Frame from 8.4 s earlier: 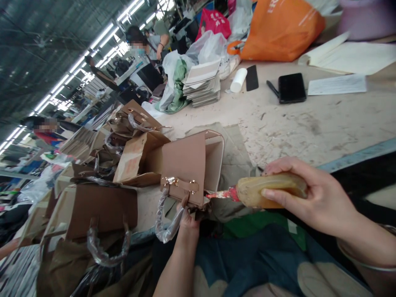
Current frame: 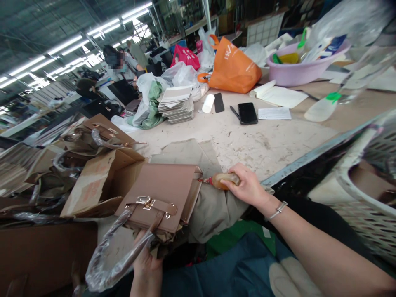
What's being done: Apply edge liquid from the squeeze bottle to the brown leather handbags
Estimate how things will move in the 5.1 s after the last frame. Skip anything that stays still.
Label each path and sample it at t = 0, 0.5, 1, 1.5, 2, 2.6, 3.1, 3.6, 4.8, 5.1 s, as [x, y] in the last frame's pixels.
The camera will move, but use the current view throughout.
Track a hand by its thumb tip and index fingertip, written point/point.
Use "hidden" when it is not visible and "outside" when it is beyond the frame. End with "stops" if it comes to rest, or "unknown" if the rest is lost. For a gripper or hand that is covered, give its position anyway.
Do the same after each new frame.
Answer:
brown leather handbag with gold clasp: [162, 198] [163, 190] [178, 171] [176, 170] [174, 169] [175, 168] [176, 166] [177, 166] [182, 164] [184, 162]
amber squeeze bottle with red nozzle: [224, 181] [221, 194] [222, 196] [224, 196] [224, 195] [224, 197] [226, 190] [226, 187] [227, 191] [232, 182]
left hand: [154, 225]/[151, 216] [142, 202]/[142, 195] [162, 164]/[161, 160] [164, 162]/[162, 156] [162, 162]/[160, 158] [163, 161]/[161, 156] [166, 159]/[162, 155] [166, 159]/[163, 153] [172, 152]/[170, 148] [174, 151]/[170, 146]
right hand: [224, 181]/[228, 177] [222, 193]/[226, 189] [224, 196]/[229, 196] [229, 198]/[230, 199] [229, 199]/[229, 199] [229, 199]/[229, 198] [230, 193]/[231, 193] [231, 189]/[231, 189] [226, 190]/[230, 188] [236, 184]/[235, 183]

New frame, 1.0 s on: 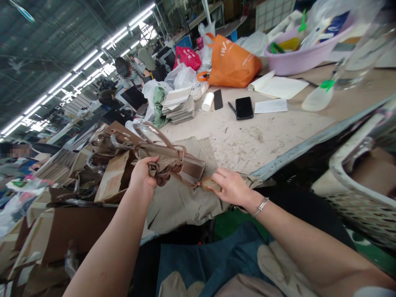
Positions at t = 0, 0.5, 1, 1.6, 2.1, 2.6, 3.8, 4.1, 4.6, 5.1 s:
brown leather handbag with gold clasp: [173, 165] [171, 164] [170, 164] [170, 163] [172, 161] [173, 161] [177, 160] [178, 158] [180, 156] [183, 155]
amber squeeze bottle with red nozzle: [211, 185] [212, 185] [213, 184] [212, 186] [215, 181] [216, 178] [215, 181] [220, 174] stops
left hand: [160, 160]/[160, 157] [161, 158]/[160, 154] [160, 159]/[159, 155] [161, 157]/[160, 154] [163, 156]/[160, 153] [164, 156]/[161, 151] [168, 151]/[167, 147] [170, 150]/[167, 146] [172, 147]/[168, 144] [174, 145]/[169, 143]
right hand: [213, 185]/[217, 185] [217, 187]/[217, 188] [217, 187]/[217, 188] [217, 188]/[217, 187] [219, 183]/[219, 183] [219, 180]/[220, 179] [214, 180]/[218, 178] [223, 175]/[223, 174] [223, 175]/[222, 174] [226, 174]/[224, 175]

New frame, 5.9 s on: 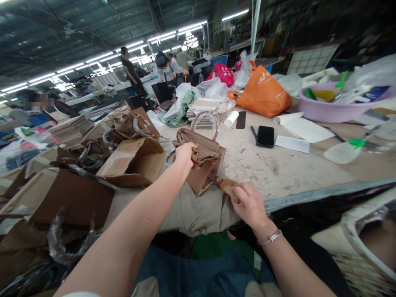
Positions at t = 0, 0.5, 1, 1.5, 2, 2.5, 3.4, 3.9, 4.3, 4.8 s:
amber squeeze bottle with red nozzle: [230, 189] [241, 179] [241, 180] [248, 176] [255, 172] [259, 172] [262, 173] [254, 176] stops
right hand: [235, 194]/[232, 195] [246, 189]/[244, 185] [246, 189]/[244, 185] [251, 184]/[253, 178] [255, 179]/[261, 174] [259, 174]/[266, 172] [261, 173]/[268, 174] [255, 177]/[260, 176] [253, 180]/[259, 178] [254, 176]/[260, 175]

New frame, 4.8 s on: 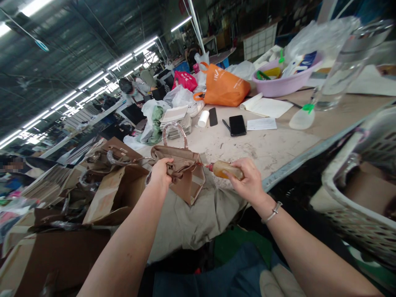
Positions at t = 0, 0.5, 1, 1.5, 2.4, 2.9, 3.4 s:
brown leather handbag with gold clasp: [182, 172] [181, 172] [181, 172] [181, 172] [180, 173] [173, 177] [158, 176]
amber squeeze bottle with red nozzle: [226, 171] [223, 179] [220, 183] [220, 180] [222, 184] [237, 173] [252, 157]
left hand: [175, 161]/[173, 158] [174, 161]/[172, 157] [174, 161]/[170, 158] [174, 161]/[171, 158] [173, 162]/[170, 159] [163, 167]/[160, 164] [137, 186]/[135, 172]
right hand: [227, 172]/[231, 169] [223, 179]/[226, 177] [224, 183]/[224, 181] [225, 183]/[223, 179] [220, 181]/[225, 179] [240, 167]/[241, 164] [259, 157]/[247, 156]

